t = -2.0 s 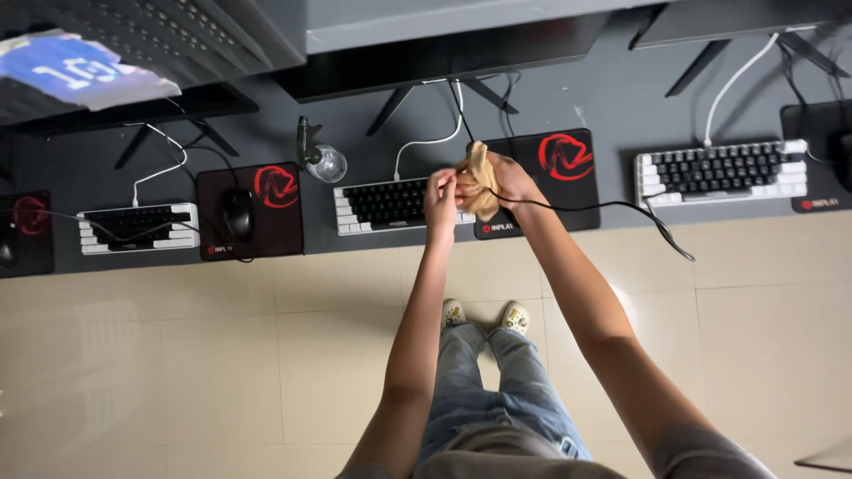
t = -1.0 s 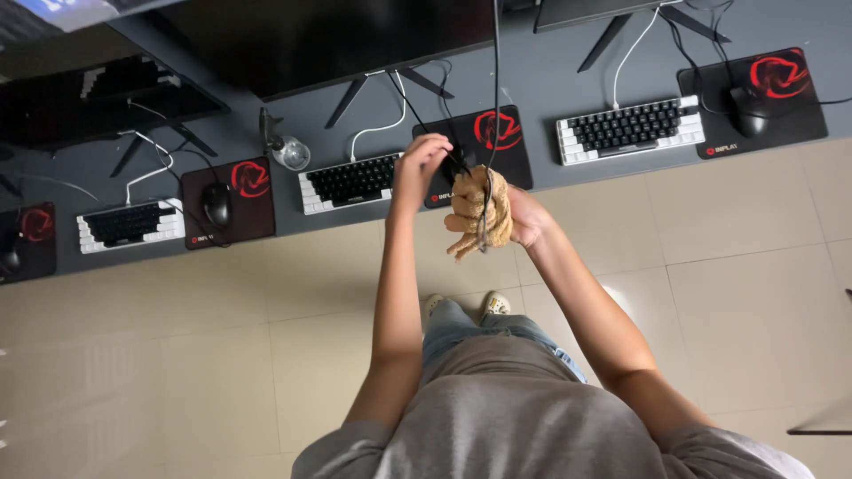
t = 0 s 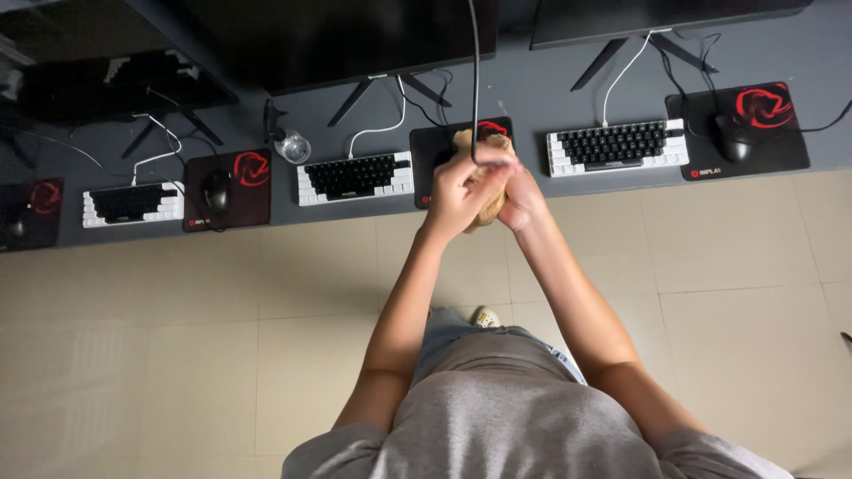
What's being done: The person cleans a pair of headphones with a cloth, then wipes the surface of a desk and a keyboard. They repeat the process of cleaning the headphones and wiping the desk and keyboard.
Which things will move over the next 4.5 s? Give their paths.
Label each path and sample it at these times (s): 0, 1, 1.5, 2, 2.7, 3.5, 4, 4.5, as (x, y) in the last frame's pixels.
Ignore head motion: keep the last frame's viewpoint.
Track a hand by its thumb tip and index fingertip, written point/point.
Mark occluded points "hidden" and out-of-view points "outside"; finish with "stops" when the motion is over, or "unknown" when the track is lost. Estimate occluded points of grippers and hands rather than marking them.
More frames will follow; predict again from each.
tan cleaning cloth: (485, 186) (484, 212) (499, 181) (482, 185) (511, 156) (499, 166) (462, 172) (456, 63)
left hand: (503, 162)/(501, 151) (457, 136)/(448, 148) (483, 144)/(484, 138) (489, 128)/(486, 123) (474, 178)/(477, 179) (485, 183)/(477, 175) (448, 163)/(432, 153) (451, 173)/(449, 160)
right hand: (501, 150)/(482, 149) (493, 165)/(474, 172) (508, 148)/(487, 143) (483, 171)/(480, 152) (525, 116)/(516, 114) (492, 129)/(483, 131) (444, 144)/(441, 138) outside

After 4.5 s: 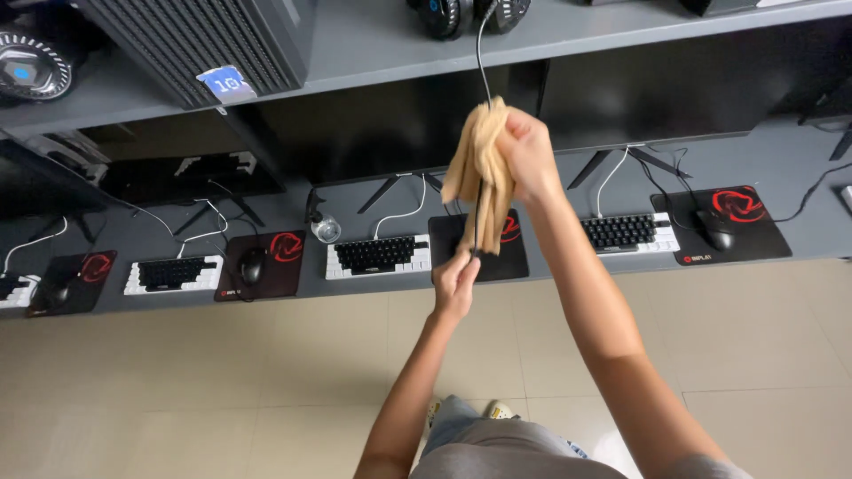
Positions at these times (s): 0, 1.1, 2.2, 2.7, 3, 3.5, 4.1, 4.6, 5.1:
tan cleaning cloth: (481, 170) (454, 88) (492, 216) (475, 282) (501, 330) (473, 305) (491, 332) (543, 273) (555, 308)
black headphones with microphone: (469, 15) (469, 15) (419, 250) (435, 252) (473, 290) (472, 261) (476, 307) (495, 303) (496, 279)
left hand: (473, 259)/(471, 248) (456, 172)/(451, 179) (410, 216)/(434, 209) (433, 243)/(462, 246) (478, 271)/(502, 266) (465, 261)/(490, 278) (472, 272)/(505, 272) (502, 311)/(501, 301) (439, 269)/(462, 282)
right hand: (485, 124)/(477, 121) (477, 30)/(451, 39) (487, 239)/(495, 191) (464, 317)/(464, 301) (485, 273)/(488, 267) (476, 316)/(475, 284) (486, 280)/(479, 254) (530, 255)/(501, 260) (539, 293)/(526, 289)

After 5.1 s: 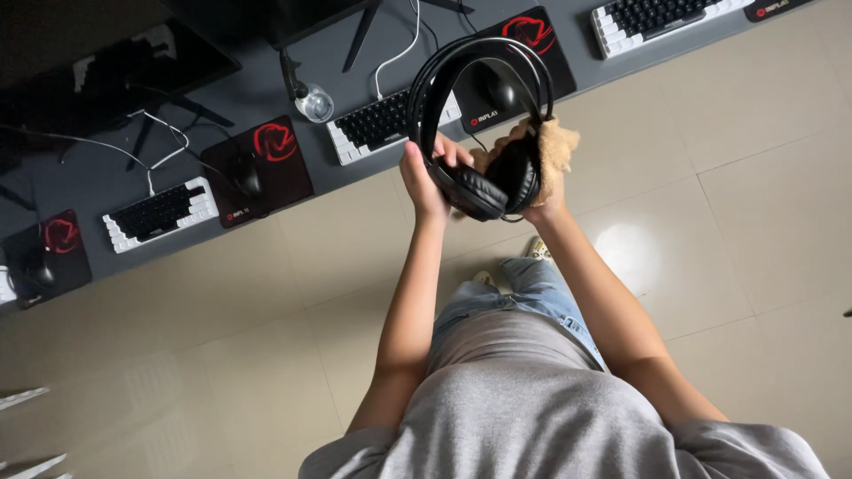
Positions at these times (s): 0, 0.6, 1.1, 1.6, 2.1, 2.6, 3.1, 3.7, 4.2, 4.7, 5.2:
tan cleaning cloth: (555, 150) (529, 163) (489, 159) (500, 158) (490, 170) (475, 161) (539, 154) (597, 37) (523, 119) (537, 98) (526, 103)
black headphones with microphone: (482, 140) (461, 112) (483, 81) (507, 100) (507, 106) (478, 104) (488, 108) (468, 102) (506, 59) (570, 67) (509, 53)
left hand: (407, 147)/(440, 153) (423, 141)/(420, 115) (429, 140)/(426, 122) (457, 164)/(449, 137) (430, 134)/(436, 122) (412, 129)/(443, 116) (428, 135)/(447, 130) (437, 125)/(464, 106) (477, 120)/(472, 100) (526, 100)/(506, 82) (469, 78)/(470, 69)
right hand: (534, 137)/(516, 136) (534, 151)/(520, 139) (428, 194)/(437, 158) (467, 127)/(449, 128) (450, 165)/(453, 128) (436, 186)/(450, 146) (564, 81)/(536, 93) outside (522, 132)/(508, 141) (512, 101)/(501, 93) (522, 139)/(522, 129)

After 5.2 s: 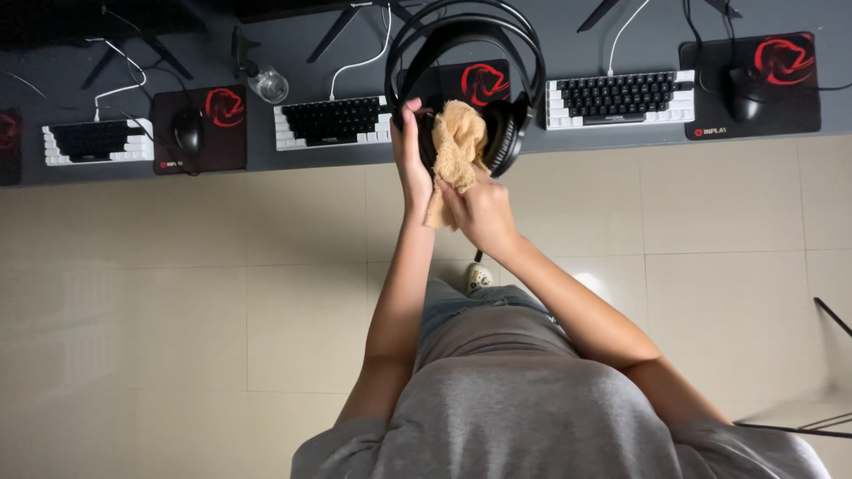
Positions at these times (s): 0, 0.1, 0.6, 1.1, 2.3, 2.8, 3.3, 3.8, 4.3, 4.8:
tan cleaning cloth: (455, 153) (454, 155) (523, 120) (501, 126) (502, 134) (487, 149) (526, 147) (480, 201) (502, 179) (477, 222)
black headphones with microphone: (465, 96) (456, 102) (460, 142) (464, 157) (469, 168) (466, 155) (430, 150) (412, 143) (415, 166) (428, 171)
left hand: (404, 114)/(417, 103) (394, 117)/(408, 105) (449, 158)/(432, 146) (460, 171)/(446, 150) (477, 178)/(458, 156) (469, 179)/(449, 164) (417, 171)/(399, 147) (380, 163)/(365, 148) (378, 173)/(371, 136) (382, 135)/(393, 131)
right hand: (442, 186)/(447, 176) (450, 183)/(450, 171) (493, 163)/(526, 114) (469, 151)/(466, 159) (496, 146)/(488, 157) (499, 148)/(484, 152) (571, 134)/(537, 118) (476, 182)/(482, 194) (522, 171)/(495, 171) (479, 184)/(466, 169)

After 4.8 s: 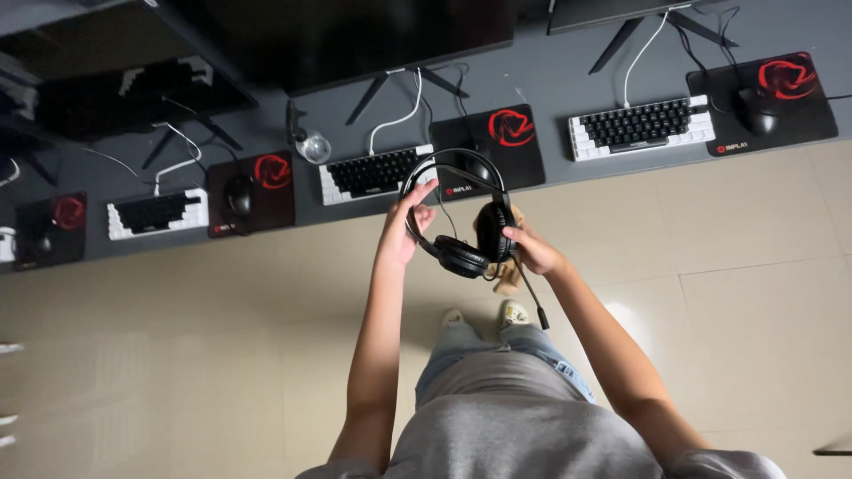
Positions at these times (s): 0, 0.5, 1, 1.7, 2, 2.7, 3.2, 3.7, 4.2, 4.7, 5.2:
tan cleaning cloth: (507, 266) (480, 229) (498, 92) outside outside outside (388, 157) (321, 216) (349, 194) (343, 201) (471, 230)
black headphones with microphone: (461, 220) (461, 136) outside outside outside outside hidden hidden hidden hidden hidden
clear spray bottle with black trigger: (309, 141) (309, 141) (309, 141) (309, 141) (309, 141) (309, 141) (309, 141) (343, 108) (360, 113) (364, 151) (522, 231)
left hand: (414, 192)/(423, 188) (458, 205)/(408, 147) (435, 89)/outside outside outside outside (372, 169)/(370, 158) (308, 187)/(316, 188) (329, 172)/(336, 173) (331, 178)/(339, 180) (480, 211)/(477, 217)
right hand: (506, 230)/(491, 218) (515, 170)/(496, 159) (480, 82)/outside outside outside outside (370, 142)/(376, 159) (353, 137)/(356, 110) (352, 121)/(365, 77) (366, 152)/(362, 118) (505, 229)/(493, 217)

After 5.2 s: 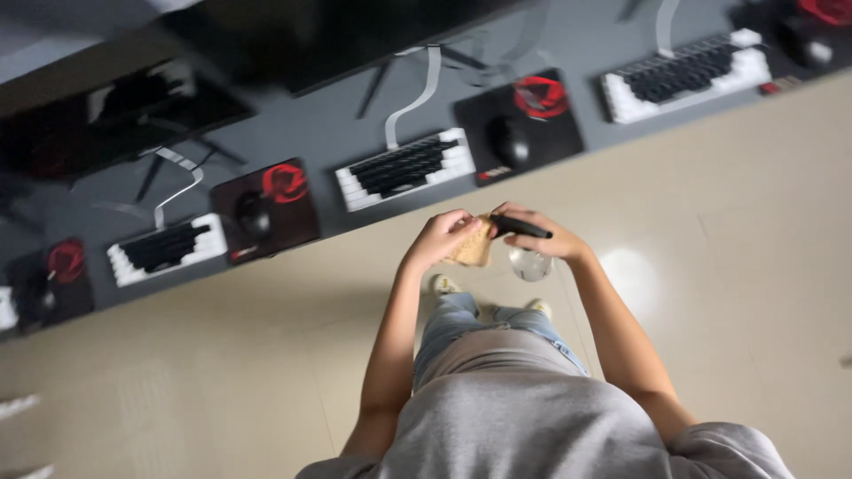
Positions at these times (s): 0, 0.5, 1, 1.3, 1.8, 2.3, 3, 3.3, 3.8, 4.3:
tan cleaning cloth: (473, 243) (576, 228) (717, 217) (749, 201) (746, 191) (725, 199) (698, 168) (682, 154) (590, 168) (587, 161)
clear spray bottle with black trigger: (527, 250) (701, 277) (780, 299) (782, 297) (736, 306) (774, 278) (735, 262) (700, 245) (622, 137) (603, 120)
left hand: (479, 224)/(476, 229) (601, 199)/(596, 196) (747, 181)/(741, 181) (786, 170)/(780, 168) (775, 148)/(774, 144) (743, 174)/(752, 176) (706, 154)/(675, 149) (651, 143)/(660, 135) (581, 145)/(602, 130) (573, 134)/(590, 137)
right hand: (508, 244)/(494, 233) (672, 263)/(662, 242) (748, 285)/(748, 266) (745, 285)/(749, 267) (701, 291)/(700, 279) (741, 272)/(736, 249) (702, 244)/(699, 237) (668, 235)/(659, 228) (604, 140)/(629, 99) (587, 140)/(621, 83)

